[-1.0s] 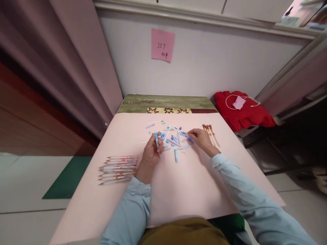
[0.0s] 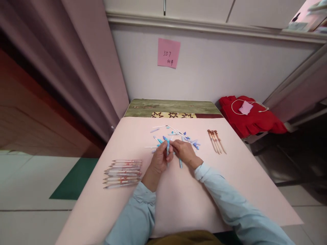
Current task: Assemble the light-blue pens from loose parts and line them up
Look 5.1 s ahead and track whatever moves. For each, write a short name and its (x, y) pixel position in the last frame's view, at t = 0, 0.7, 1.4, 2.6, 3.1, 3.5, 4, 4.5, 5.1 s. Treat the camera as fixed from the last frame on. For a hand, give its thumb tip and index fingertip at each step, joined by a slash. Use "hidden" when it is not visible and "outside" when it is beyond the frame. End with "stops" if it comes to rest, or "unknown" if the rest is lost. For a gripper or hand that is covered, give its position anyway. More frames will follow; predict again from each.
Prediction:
light-blue pen barrel with refill: (168, 147) (175, 156) hidden hidden hidden hidden hidden hidden hidden
turquoise pen topper: hidden (188, 142) (188, 142) (188, 143) (194, 142) (190, 144) (187, 144) (186, 145) (197, 148)
left hand: (166, 141)/(172, 145) (180, 146)/(181, 148) (182, 148)/(183, 148) stops
right hand: (173, 147)/(170, 147) (189, 142)/(188, 140) (189, 144)/(187, 140) (190, 144)/(189, 141) (195, 141)/(192, 139) (190, 143)/(188, 141) (188, 144)/(186, 142) (187, 145)/(185, 143) (194, 140)/(189, 143)

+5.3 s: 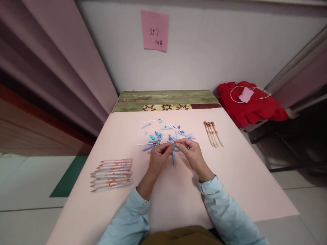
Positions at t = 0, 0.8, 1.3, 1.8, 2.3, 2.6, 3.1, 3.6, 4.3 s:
turquoise pen topper: (188, 148) (191, 147) (190, 147) (188, 143) (186, 140) (183, 142) (180, 143) (178, 145) (177, 145)
right hand: (176, 144)/(175, 143) (179, 143)/(178, 143) (181, 143)/(178, 145) (179, 146)/(174, 142) (186, 141)/(187, 136) (183, 139)/(182, 140) (183, 139)/(180, 138) (180, 143)/(178, 140) (180, 142)/(177, 140)

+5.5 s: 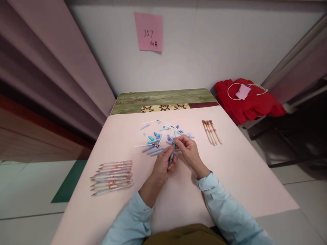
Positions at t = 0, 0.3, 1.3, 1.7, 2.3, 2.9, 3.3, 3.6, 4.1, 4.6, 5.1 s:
turquoise pen topper: hidden hidden hidden hidden hidden hidden hidden hidden hidden (179, 141) (185, 147)
right hand: (175, 141)/(174, 141) (176, 140)/(174, 141) (175, 141)/(174, 141) (175, 141)/(175, 142) (177, 139)/(176, 140) (176, 140)/(175, 141) (177, 140)/(176, 142) (176, 141)/(175, 143) (176, 140)/(175, 141) (181, 138)/(179, 138) (174, 147)/(173, 145)

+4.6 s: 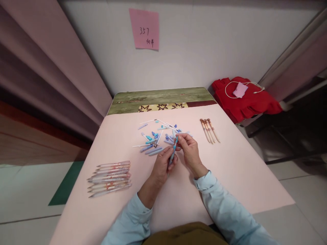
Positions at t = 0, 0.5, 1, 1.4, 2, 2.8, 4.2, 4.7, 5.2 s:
light-blue pen barrel with refill: (172, 157) (169, 156) (170, 157) (171, 156) (170, 156) (169, 158) (166, 166) (177, 168) (184, 169)
light-blue pen tip section: (175, 145) (172, 145) (173, 146) (173, 147) (172, 146) (171, 145) (163, 151) (169, 153) (173, 158)
turquoise pen topper: (177, 140) (184, 146) (185, 145) (185, 144) hidden hidden hidden hidden (192, 161)
left hand: (174, 148)/(179, 151) (171, 146)/(174, 150) (173, 147)/(176, 150) (173, 147)/(177, 150) (172, 146)/(175, 151) (169, 144)/(176, 150) (164, 147)/(167, 148) (169, 149)/(171, 149) (171, 155)/(175, 152)
right hand: (179, 137)/(177, 138) (172, 147)/(171, 145) (180, 139)/(177, 139) (174, 142)/(174, 143) (173, 144)/(172, 145) (175, 140)/(175, 142) (178, 154)/(176, 155) (179, 161)/(180, 166) (184, 165)/(181, 174)

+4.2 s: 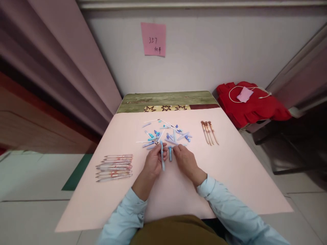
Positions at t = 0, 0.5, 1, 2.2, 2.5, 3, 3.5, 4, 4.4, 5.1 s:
light-blue pen barrel with refill: (163, 161) (175, 169) (180, 177) (179, 187) (176, 189) (170, 175) (172, 174) (175, 174) (179, 176) (169, 172)
light-blue pen tip section: (162, 147) (167, 149) (170, 154) (172, 160) (171, 159) (167, 155) (164, 156) (158, 154) (157, 153) (162, 156)
left hand: (163, 144)/(166, 145) (167, 146)/(169, 146) (168, 151)/(173, 149) (170, 154)/(173, 153) (171, 157)/(175, 154) (171, 156)/(171, 156) (170, 156)/(168, 159) (165, 153)/(165, 155) (154, 151)/(156, 151) (160, 154)/(164, 152)
right hand: (176, 152)/(175, 153) (175, 157)/(177, 163) (178, 160)/(176, 168) (178, 166)/(173, 173) (179, 167)/(173, 174) (175, 168)/(173, 172) (177, 167)/(178, 175) (177, 169)/(178, 171) (185, 173)/(185, 173) (177, 150)/(178, 154)

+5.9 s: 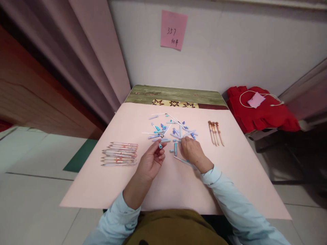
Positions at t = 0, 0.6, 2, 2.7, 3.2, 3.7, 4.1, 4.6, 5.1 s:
light-blue pen tip section: (160, 146) (174, 151) (178, 165) (174, 159) (170, 156) (173, 158) (174, 159) (170, 156) (167, 155)
small turquoise pen plug: hidden (177, 150) hidden hidden hidden hidden hidden (188, 159) (188, 159)
left hand: (160, 142)/(161, 140) (172, 148)/(172, 149) (178, 161)/(178, 162) (177, 157)/(175, 155) (168, 152)/(170, 151) (173, 154)/(172, 152) (175, 156)/(174, 154) (168, 153)/(171, 152) (165, 152)/(168, 151)
right hand: (183, 144)/(183, 144) (179, 153)/(177, 149) (178, 169)/(183, 168) (181, 145)/(181, 145) (183, 152)/(184, 156) (180, 162)/(181, 165) (178, 162)/(180, 164) (191, 166)/(191, 164) (192, 165)/(192, 166)

